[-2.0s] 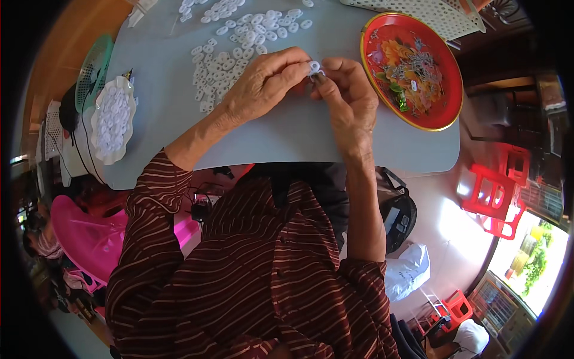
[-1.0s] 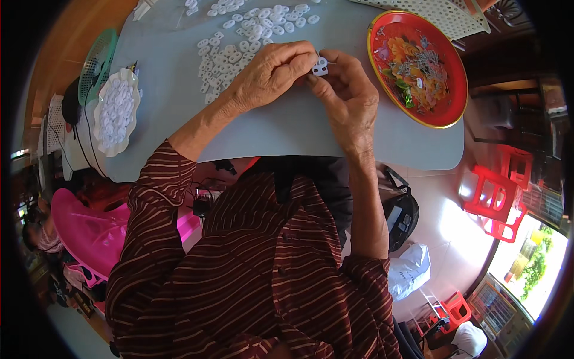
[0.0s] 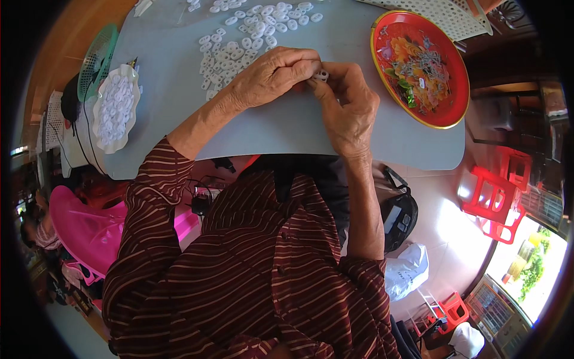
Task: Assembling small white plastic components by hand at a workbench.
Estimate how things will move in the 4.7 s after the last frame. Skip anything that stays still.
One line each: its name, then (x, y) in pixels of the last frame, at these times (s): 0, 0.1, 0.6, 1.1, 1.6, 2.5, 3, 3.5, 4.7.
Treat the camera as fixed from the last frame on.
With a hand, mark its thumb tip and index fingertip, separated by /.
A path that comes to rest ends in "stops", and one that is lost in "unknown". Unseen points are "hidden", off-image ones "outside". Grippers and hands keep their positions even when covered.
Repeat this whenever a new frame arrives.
white plastic piece with holes: hidden hidden hidden hidden hidden hidden hidden (313, 50) (322, 64)
left hand: (317, 67)/(312, 70) (316, 65)/(312, 73) (316, 68)/(322, 76) (319, 65)/(316, 82) (324, 77)/(319, 91) (331, 78)/(325, 94) (328, 76)/(325, 93) (304, 45)/(317, 69) (317, 67)/(313, 79)
right hand: (311, 84)/(324, 72) (310, 85)/(323, 73) (308, 87)/(323, 75) (315, 86)/(326, 77) (403, 7)/(405, 5) (320, 15)/(321, 12) (309, 34)/(306, 29) (324, 56)/(321, 48) (336, 65)/(327, 64)

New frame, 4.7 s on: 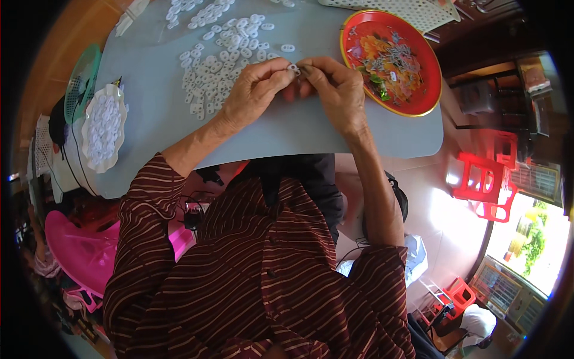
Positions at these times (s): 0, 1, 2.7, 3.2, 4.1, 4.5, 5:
white plastic piece with holes: (294, 69) (290, 72) (295, 77) (298, 80) (299, 81) (298, 74) (306, 68)
left hand: (290, 73)/(287, 84) (285, 74)/(288, 90) (289, 79)/(276, 90) (293, 82)/(277, 92) (294, 85)/(283, 94) (297, 82)/(293, 90) (284, 45)/(286, 36)
right hand: (307, 69)/(299, 68) (310, 61)/(309, 61) (308, 73)/(310, 61) (310, 75)/(311, 65) (307, 70)/(306, 75) (303, 75)/(305, 80) (310, 71)/(308, 70)

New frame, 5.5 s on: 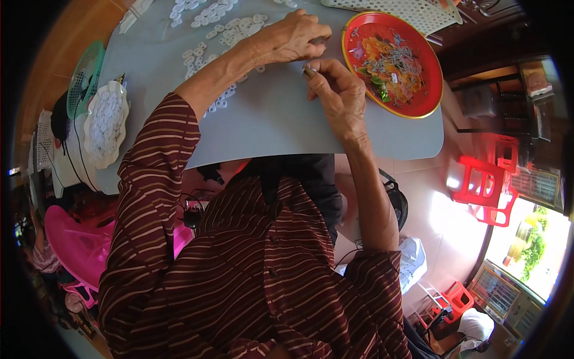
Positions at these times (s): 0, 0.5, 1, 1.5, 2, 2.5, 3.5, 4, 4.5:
white plastic piece with holes: (307, 70) (315, 64) (329, 64) (333, 61) (319, 72) (322, 67) (310, 67) hidden hidden
white oval plastic cap: (301, 42) (306, 47) (321, 68) (324, 66) (319, 61) (318, 59) (311, 56) (309, 57) (315, 58)
left hand: (316, 41)/(316, 35) (304, 54)/(300, 48) (313, 67)/(315, 72) (321, 62)/(326, 69) (314, 61)/(318, 58) (316, 57)/(316, 57) (315, 42)/(317, 46) (318, 50)/(317, 49) (321, 54)/(321, 51)
right hand: (309, 74)/(306, 73) (315, 71)/(312, 68) (336, 62)/(328, 62) (336, 64)/(332, 64) (327, 64)/(322, 69) (329, 64)/(325, 66) (314, 69)/(310, 78) (313, 69)/(311, 78) (317, 67)/(313, 75)

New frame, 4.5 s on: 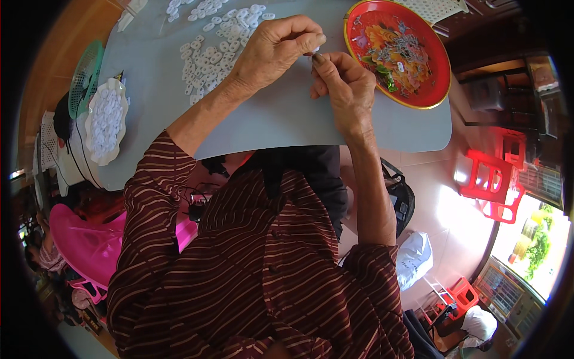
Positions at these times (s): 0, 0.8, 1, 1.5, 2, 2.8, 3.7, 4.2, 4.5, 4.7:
white oval plastic cap: (316, 47) (315, 49) (315, 51) (312, 58) (308, 63) hidden hidden hidden hidden hidden
left hand: (322, 43)/(321, 39) (305, 48)/(301, 58) (306, 51)/(300, 55) (301, 53)/(294, 65) (296, 60)/(294, 75) (305, 85)/(300, 99) (305, 78)/(299, 100) (284, 53)/(293, 66) (287, 59)/(292, 70) (277, 49)/(289, 73)
right hand: (318, 56)/(314, 64) (315, 58)/(311, 69) (316, 57)/(311, 69) (300, 73)/(310, 53) (299, 77)/(309, 64) outside (276, 36)/(278, 33) (300, 50)/(300, 53) (304, 57)/(300, 59) (300, 59)/(298, 56)

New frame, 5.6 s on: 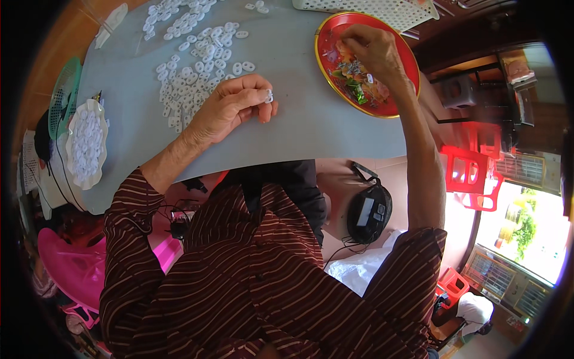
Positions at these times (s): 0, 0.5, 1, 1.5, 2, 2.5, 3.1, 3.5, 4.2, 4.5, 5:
right hand: (349, 40)/(347, 36) (336, 44)/(336, 41) (337, 44)/(341, 43) (346, 39)/(349, 39) (335, 45)/(334, 42) (333, 47)/(329, 47) (332, 46)/(339, 42) (326, 45)/(329, 44) (339, 60)/(335, 57) (347, 56)/(348, 52) (358, 33)/(355, 32)

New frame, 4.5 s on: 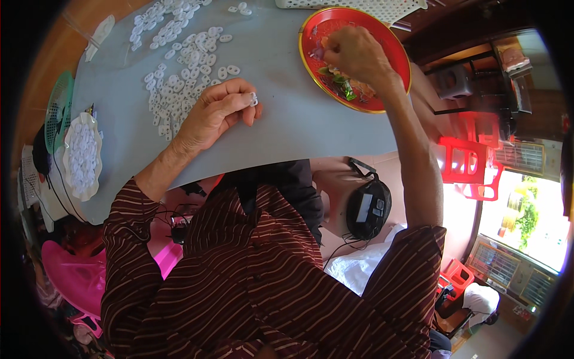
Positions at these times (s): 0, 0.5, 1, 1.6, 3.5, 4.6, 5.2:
white plastic piece with holes: (253, 99) (255, 100) (255, 101) (257, 101) (260, 98) (262, 100) (264, 102)
left hand: (247, 96)/(254, 102) (249, 97)/(255, 101) (249, 98)/(256, 104) (251, 100)/(257, 102) (255, 98)/(260, 103) (257, 100)/(263, 103) (258, 105)/(265, 104)
right hand: (333, 51)/(334, 48) (342, 28)/(340, 26) (333, 33)/(328, 31) (329, 36)/(326, 32) (270, 95)/(270, 78) (266, 92)/(267, 97) (268, 93)/(271, 98)

